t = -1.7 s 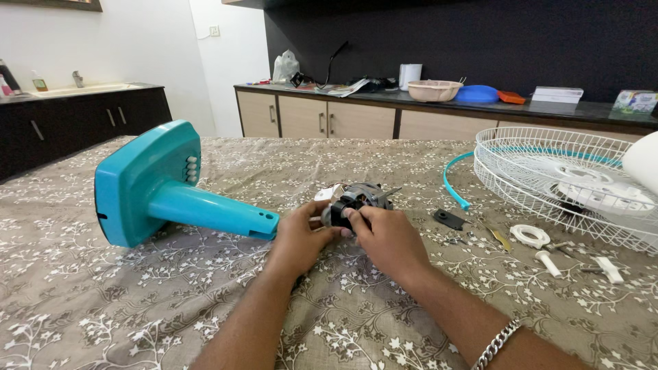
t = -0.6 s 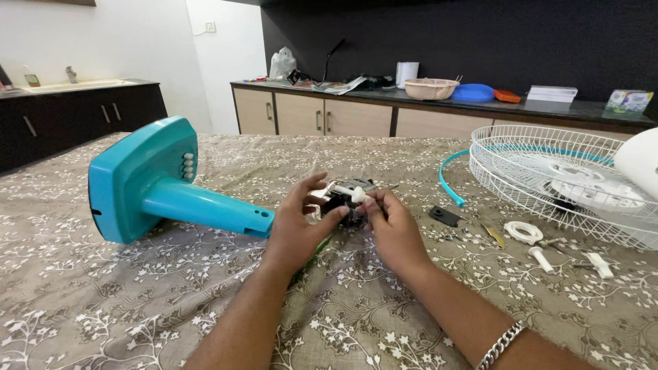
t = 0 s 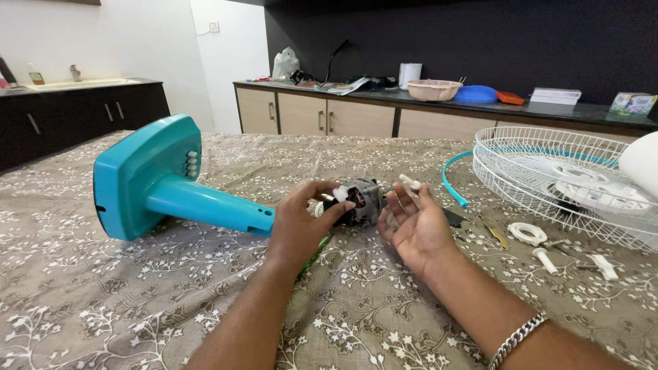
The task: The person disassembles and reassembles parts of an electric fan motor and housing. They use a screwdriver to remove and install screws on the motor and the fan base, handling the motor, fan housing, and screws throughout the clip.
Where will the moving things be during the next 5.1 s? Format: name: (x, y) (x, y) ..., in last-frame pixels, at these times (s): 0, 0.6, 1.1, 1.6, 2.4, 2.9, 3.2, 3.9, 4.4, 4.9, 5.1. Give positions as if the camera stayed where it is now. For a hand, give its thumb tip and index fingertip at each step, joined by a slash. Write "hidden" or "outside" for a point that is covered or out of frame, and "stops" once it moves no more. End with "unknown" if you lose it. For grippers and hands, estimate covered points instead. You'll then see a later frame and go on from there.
green screwdriver: (314, 257) (314, 257) (314, 257) (309, 258) (367, 209) (406, 194) (412, 193) (393, 201) (388, 201) stops
white plastic gear shaft: (409, 182) (416, 187) (486, 217) (472, 220) stops
left hand: (350, 207)/(334, 185) (338, 200)/(322, 211) (336, 251)/(312, 241) (321, 250)/(318, 229) (326, 183)/(314, 171) (348, 221)/(334, 191) (346, 228)/(320, 189) (351, 246)/(342, 213) (336, 228)/(331, 175) (338, 240)/(336, 190) (340, 246)/(330, 183)
right hand: (425, 186)/(401, 189) (433, 173)/(425, 186) (480, 199)/(499, 205) (468, 194)/(490, 203) (355, 219)/(353, 221) (372, 212)/(398, 210) (384, 204)/(405, 205) (362, 221)/(380, 216) (352, 235)/(372, 205) (359, 236)/(373, 214) (360, 235)/(375, 212)

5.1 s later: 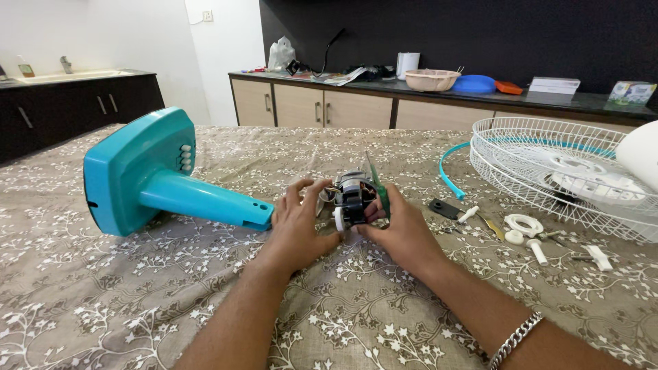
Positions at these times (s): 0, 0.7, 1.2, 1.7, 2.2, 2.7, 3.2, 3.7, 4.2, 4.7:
grey fan motor with black gearbox and white bracket: (354, 196) (368, 186) (381, 185) (380, 189) (383, 192) (391, 189) (372, 193) (357, 199) (338, 182) (337, 184)
green screwdriver: (380, 192) (402, 184) (414, 178) (419, 175) (424, 180) (442, 176) (410, 178) (374, 195) (353, 217) (415, 181)
left hand: (337, 241)/(328, 177) (349, 196)/(347, 165) (368, 178)/(372, 150) (336, 183)/(298, 175) (348, 198)/(326, 183) (347, 200)/(334, 186) (313, 176)/(299, 180) (298, 176)/(322, 187) (278, 187)/(286, 172) (278, 189)/(284, 175)
right hand: (358, 230)/(373, 207) (365, 204)/(389, 192) (366, 206)/(410, 190) (377, 205)/(413, 190) (382, 212)/(420, 192) (394, 197)/(434, 188) (373, 211)/(402, 185) (358, 228)/(376, 192) (340, 235)/(358, 209) (387, 189)/(400, 192)

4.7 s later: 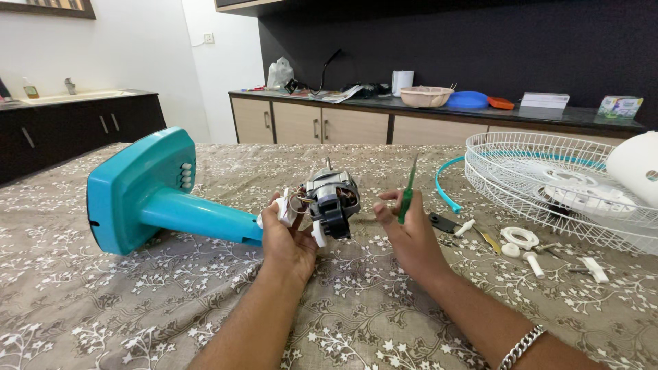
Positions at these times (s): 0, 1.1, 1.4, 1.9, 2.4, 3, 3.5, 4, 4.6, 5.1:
grey fan motor with black gearbox and white bracket: (332, 200) (308, 221) (304, 220) (323, 216) (324, 215) (332, 209) (339, 202) (347, 208) (356, 209) (370, 204)
green screwdriver: (407, 196) (386, 201) (389, 200) (374, 211) (371, 214) (383, 209) (392, 205) (364, 214) (389, 203) (423, 196)
left hand: (274, 207)/(280, 193) (274, 208)/(303, 192) (270, 209)/(301, 191) (265, 206)/(292, 186) (271, 209)/(300, 193) (281, 201)/(307, 192) (284, 207)/(292, 194) (292, 205)/(294, 192) (306, 200)/(302, 189) (317, 192)/(308, 180)
right hand: (381, 205)/(394, 207) (376, 204)/(381, 204) (382, 205)/(381, 219) (345, 236)/(366, 211) (326, 277)/(360, 192) (335, 262)/(368, 201) (344, 239)/(380, 195) (350, 241)/(364, 208) (352, 233)/(381, 195) (374, 210)/(406, 192)

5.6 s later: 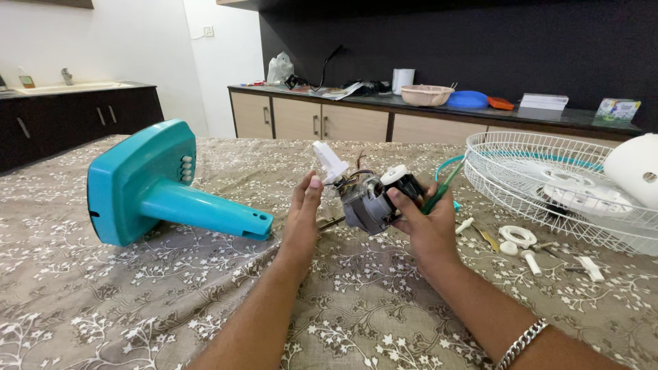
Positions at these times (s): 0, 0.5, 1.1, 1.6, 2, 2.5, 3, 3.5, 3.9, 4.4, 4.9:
grey fan motor with black gearbox and white bracket: (375, 201) (383, 193) (397, 186) (402, 171) (406, 161) (378, 165) (358, 187) (360, 190) (364, 192) (375, 194) (375, 194)
turquoise fan base with black underside: (153, 188) (153, 188) (153, 188) (153, 188) (153, 188) (153, 188) (153, 188) (147, 185) (151, 186) (238, 147) (256, 131)
green screwdriver: (439, 192) (432, 200) (425, 215) (442, 197) (436, 198) (396, 149) (363, 196) (357, 195) (373, 191) (390, 191) (412, 186)
left hand: (314, 180)/(312, 170) (317, 191)/(306, 173) (325, 191)/(332, 182) (307, 191)/(301, 184) (321, 194)/(314, 186) (314, 193)/(306, 186) (305, 186)/(298, 188) (219, 192)/(158, 214) (237, 199)/(208, 205) (295, 184)/(297, 179) (317, 200)/(283, 178)
right hand: (395, 194)/(418, 189) (416, 182)/(407, 186) (434, 178)/(412, 185) (436, 169)/(425, 175) (441, 161)/(423, 167) (372, 180)/(395, 159) (364, 211)/(369, 189) (364, 217)/(363, 189) (363, 218)/(376, 188) (365, 204)/(371, 206) (398, 178)/(389, 184)

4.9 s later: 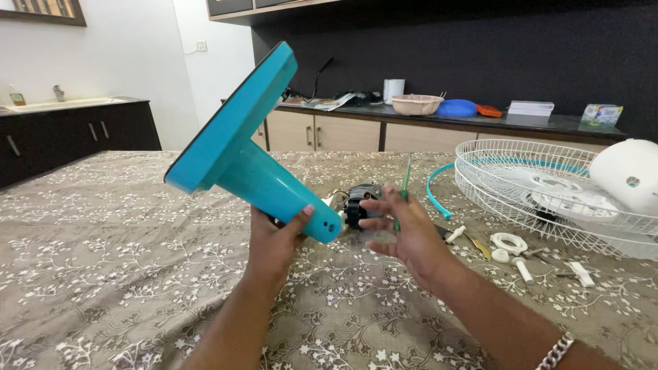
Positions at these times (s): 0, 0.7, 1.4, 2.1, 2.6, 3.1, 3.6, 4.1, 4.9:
grey fan motor with black gearbox and white bracket: (362, 205) (362, 205) (381, 193) (247, 194) (226, 209) stops
turquoise fan base with black underside: (245, 144) (439, 143) (515, 152) (394, 178) (369, 199) (356, 202) (338, 156) stops
green screwdriver: (403, 194) (566, 151) (640, 179) (414, 67) (300, 135) (337, 110) (378, 200) (384, 208) (380, 211)
left hand: (308, 211)/(274, 190) (374, 175)/(377, 155) (387, 206)/(354, 182) (263, 199)/(223, 176) (269, 202)/(260, 167) (319, 210)/(310, 209) (324, 195)/(320, 193) (328, 196)/(322, 195) (333, 198)/(319, 192)
right hand: (388, 187)/(380, 192) (538, 129)/(502, 126) (619, 150)/(572, 145) (383, 141)/(405, 92) (327, 192)/(303, 153) (332, 122)/(339, 128) (365, 204)/(367, 195) (370, 214)/(372, 207) (364, 218)/(374, 206)

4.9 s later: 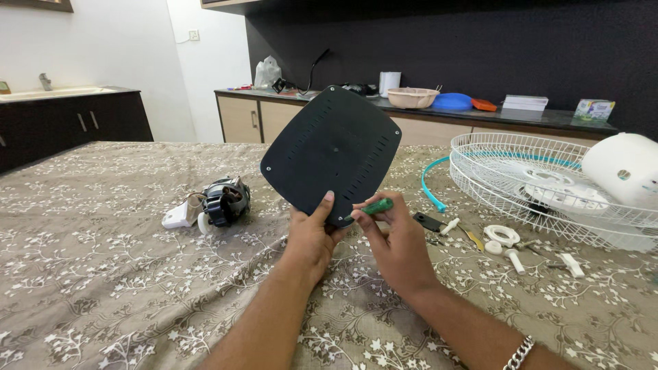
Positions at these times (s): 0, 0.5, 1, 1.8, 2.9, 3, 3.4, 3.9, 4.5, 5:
green screwdriver: (375, 207) (379, 204) (377, 207) (364, 216) (355, 218) stops
left hand: (328, 194)/(315, 188) (331, 197)/(314, 190) (333, 198)/(314, 190) (322, 194)/(309, 189) (316, 193)/(308, 189) stops
right hand: (359, 213)/(369, 202) (362, 212)/(374, 201) (362, 214)/(371, 202) (355, 223)/(348, 197) (348, 233)/(342, 216) (350, 230)/(347, 211) (351, 228)/(346, 210) (355, 230)/(351, 211) (345, 233)/(339, 218) (348, 231)/(346, 213)

